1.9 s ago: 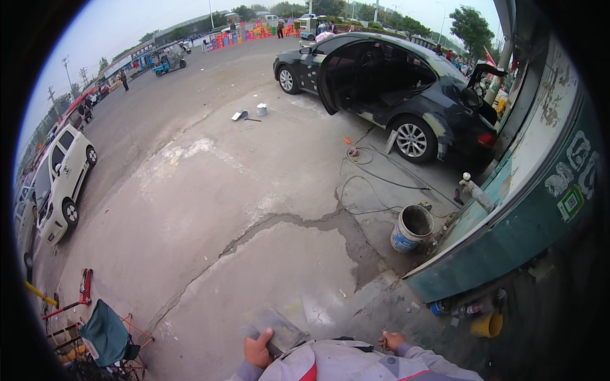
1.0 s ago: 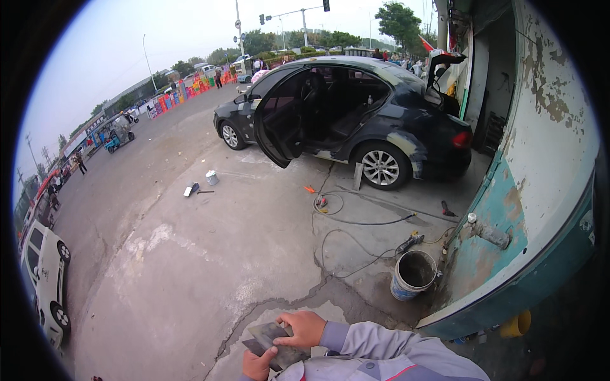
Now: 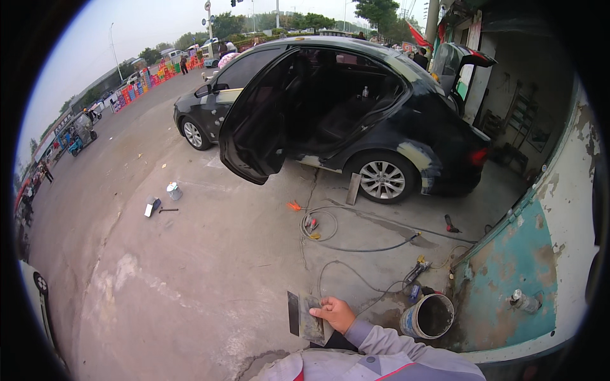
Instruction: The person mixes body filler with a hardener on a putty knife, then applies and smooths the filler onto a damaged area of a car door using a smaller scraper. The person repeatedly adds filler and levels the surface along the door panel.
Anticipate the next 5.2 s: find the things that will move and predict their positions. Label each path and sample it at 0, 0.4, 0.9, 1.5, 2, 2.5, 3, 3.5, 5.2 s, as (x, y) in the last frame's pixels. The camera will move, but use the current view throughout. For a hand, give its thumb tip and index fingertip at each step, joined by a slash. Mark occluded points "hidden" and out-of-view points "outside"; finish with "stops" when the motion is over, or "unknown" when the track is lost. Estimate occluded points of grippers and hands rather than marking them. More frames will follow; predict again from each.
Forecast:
large triangular metal putty knife: (300, 316) (280, 260) (287, 236) (203, 223) (159, 224) (136, 202) (137, 179) (137, 179) (152, 192)
small rectangular metal scraper: (314, 318) (291, 260) (296, 237) (210, 220) (161, 218) (138, 194) (139, 173) (138, 175) (151, 189)
left hand: (264, 344)/(266, 346) (257, 330)/(259, 335) (245, 324)/(249, 330) (182, 222)/(196, 232) (158, 220)/(163, 225) (135, 196)/(139, 202) (136, 176)/(140, 179) (136, 175)/(140, 179) (152, 190)/(153, 191)
right hand: (311, 311)/(317, 305) (290, 252)/(296, 249) (295, 230)/(301, 230) (207, 215)/(214, 213) (159, 216)/(166, 212) (138, 194)/(143, 191) (148, 165)/(151, 166) (156, 156)/(157, 162) (177, 187)/(177, 181)

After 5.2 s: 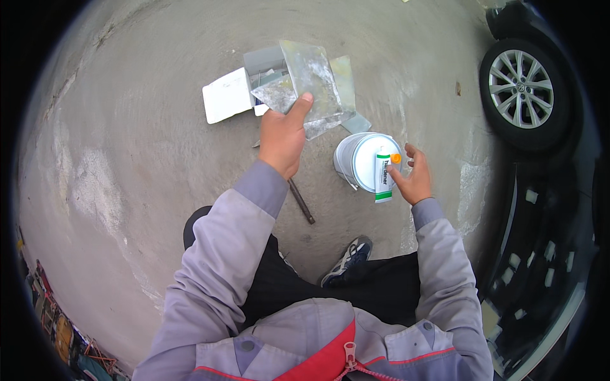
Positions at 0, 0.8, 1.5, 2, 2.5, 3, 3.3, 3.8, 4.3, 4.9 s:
large triangular metal putty knife: (297, 95) (307, 97) (321, 114) (362, 143) (338, 163) (321, 150) (334, 203) (346, 222) (346, 220) (341, 215)
small rectangular metal scraper: (311, 76) (320, 78) (334, 99) (387, 125) (378, 140) (395, 157) (387, 158) (372, 160) (368, 172) (371, 169)
round white can lid: (376, 162) (390, 162) (389, 186) (397, 194) stops
white and green hardener tube: (383, 175) (398, 168) (389, 192) (399, 202) stops
small orange tube cap: (396, 158) (408, 149) (404, 177) hidden hidden hidden hidden hidden hidden hidden
left hand: (308, 97)/(309, 90) (317, 97)/(316, 94) (329, 119)/(321, 109) (373, 146)/(369, 138) (352, 162)/(349, 150) (315, 157)/(310, 153) (321, 202)/(322, 198) (330, 218)/(333, 217) (329, 218)/(332, 217) (326, 214)/(332, 211)
right hand: (387, 168)/(408, 146) (378, 171)/(417, 142) (379, 186)/(416, 175) (401, 167)/(418, 142) (386, 152)/(385, 142) (409, 158)/(408, 144) (400, 163)/(397, 155) (380, 165)/(379, 164) (367, 163)/(368, 164) (380, 159)/(376, 158)

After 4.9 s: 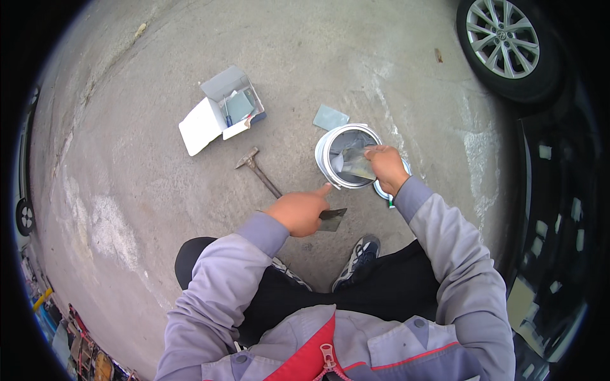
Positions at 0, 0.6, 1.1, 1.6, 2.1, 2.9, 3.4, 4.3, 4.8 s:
large triangular metal putty knife: (330, 218) (288, 119) (356, 122) (344, 112) (316, 109) (365, 103) (346, 96) (337, 81) (334, 86)
small rectangular metal scraper: (357, 163) (390, 157) (443, 168) (398, 152) (393, 148) (464, 122) (436, 155) (442, 120) (425, 132)
left hand: (313, 220)/(320, 215) (279, 121)/(275, 115) (344, 114)/(355, 114) (304, 90)/(329, 78) (272, 103)/(294, 76) (315, 88)/(336, 68) (304, 84)/(315, 67) (282, 74)/(301, 55) (281, 75)/(298, 57)
right hand: (364, 151)/(361, 150) (401, 161)/(397, 152) (463, 188)/(460, 172) (442, 196)/(437, 184) (417, 189)/(415, 179) (484, 165)/(484, 144) (449, 176)/(447, 160) (464, 153)/(468, 132) (445, 170)/(445, 151)

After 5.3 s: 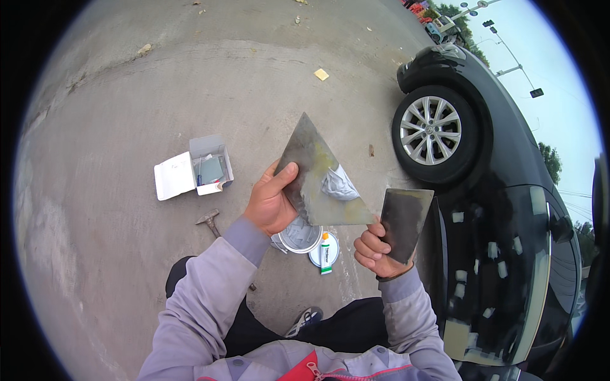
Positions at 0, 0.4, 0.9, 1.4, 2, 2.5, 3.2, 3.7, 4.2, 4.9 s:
large triangular metal putty knife: (318, 179) (323, 183) (335, 211) (332, 196) (342, 223) (322, 200) (244, 180) (227, 183) (230, 180) (244, 168)
small rectangular metal scraper: (404, 223) (378, 243) (373, 229) (388, 209) (366, 194) (331, 167) (246, 150) (236, 147) (239, 147) (242, 135)
round white can lid: (324, 251) (324, 251) (324, 251) (324, 251) (324, 251) (324, 251) (328, 249) (329, 247) (332, 248) (336, 223)
white and green hardener tube: (326, 256) (326, 256) (326, 256) (326, 256) (326, 256) (326, 256) (328, 249) (330, 246) (332, 246) (338, 225)
small orange tube cap: (325, 236) (325, 236) (325, 236) (325, 236) (325, 236) (325, 236) (328, 236) (330, 237) (333, 235) (343, 215)
left hand: (290, 164)/(304, 153) (295, 167)/(306, 155) (315, 186)/(326, 180) (303, 177)/(320, 170) (322, 205)/(332, 197) (302, 186)/(308, 177) (218, 173)/(225, 158) (199, 183)/(205, 168) (203, 175)/(208, 158) (217, 162)/(226, 147)
right hand: (398, 215)/(385, 233) (366, 219)/(367, 241) (369, 207)/(365, 227) (392, 212)/(392, 224) (371, 215)/(368, 216) (468, 193)/(465, 192) (308, 253)/(340, 240) (301, 250)/(336, 233) (307, 250)/(340, 231) (316, 239)/(349, 203)

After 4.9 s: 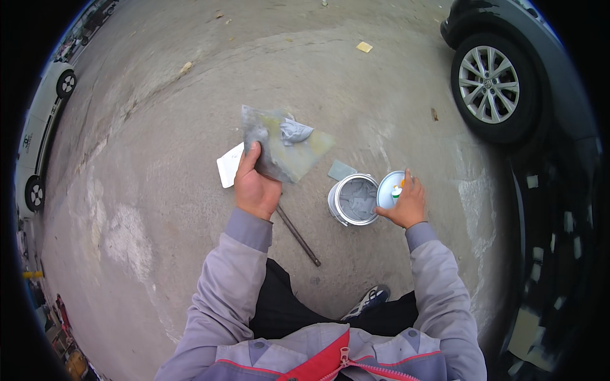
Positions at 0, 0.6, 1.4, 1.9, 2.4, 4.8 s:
large triangular metal putty knife: (282, 145) (279, 149) (285, 146) (286, 142) (289, 138) (332, 144)
round white can lid: (393, 191) (357, 196) stops
white and green hardener tube: (396, 193) (361, 196) (358, 196) (359, 200) (361, 203) (381, 177)
small orange tube cap: (402, 183) hidden hidden (366, 180) stops
left hand: (254, 143)/(263, 130) (252, 149)/(259, 134) (261, 147)/(265, 133) (262, 143)/(265, 131) (266, 138)/(268, 127) (317, 145)/(325, 140)
right hand: (379, 211)/(410, 171) (343, 216)/(371, 172) (343, 215)/(372, 177) (348, 216)/(374, 183) (357, 215)/(374, 199) (373, 165)/(389, 180)

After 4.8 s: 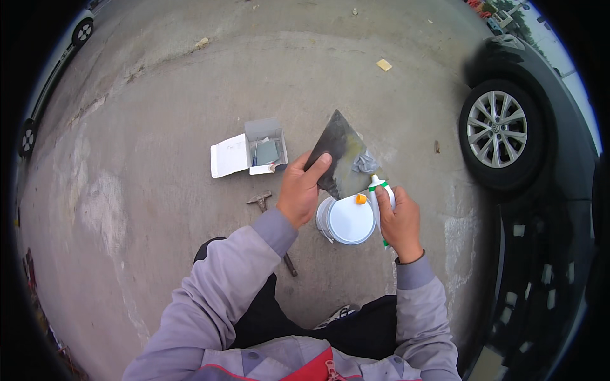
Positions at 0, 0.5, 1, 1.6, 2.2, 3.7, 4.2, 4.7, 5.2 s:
large triangular metal putty knife: (341, 158) (342, 158) (342, 158) (343, 157) (342, 157) (299, 152) (330, 193) hidden hidden
small rectangular metal scraper: hidden hidden hidden hidden hidden (305, 122) (344, 157) (546, 271) hidden
white and green hardener tube: (381, 202) (382, 208) (383, 210) (380, 213) (376, 213) (367, 220) (367, 220) (367, 220) hidden
left hand: (326, 156)/(334, 152) (328, 155)/(335, 150) (327, 156)/(334, 148) (325, 158)/(331, 149) (322, 155)/(329, 146) (274, 145)/(282, 135) (297, 177)/(310, 163) unknown
right hand: (377, 188)/(388, 206) (380, 186)/(387, 205) (381, 187)/(382, 204) (382, 186)/(378, 207) (376, 185)/(369, 204) (358, 211)/(359, 202) (419, 204)/(399, 198) (555, 292)/(535, 280) unknown

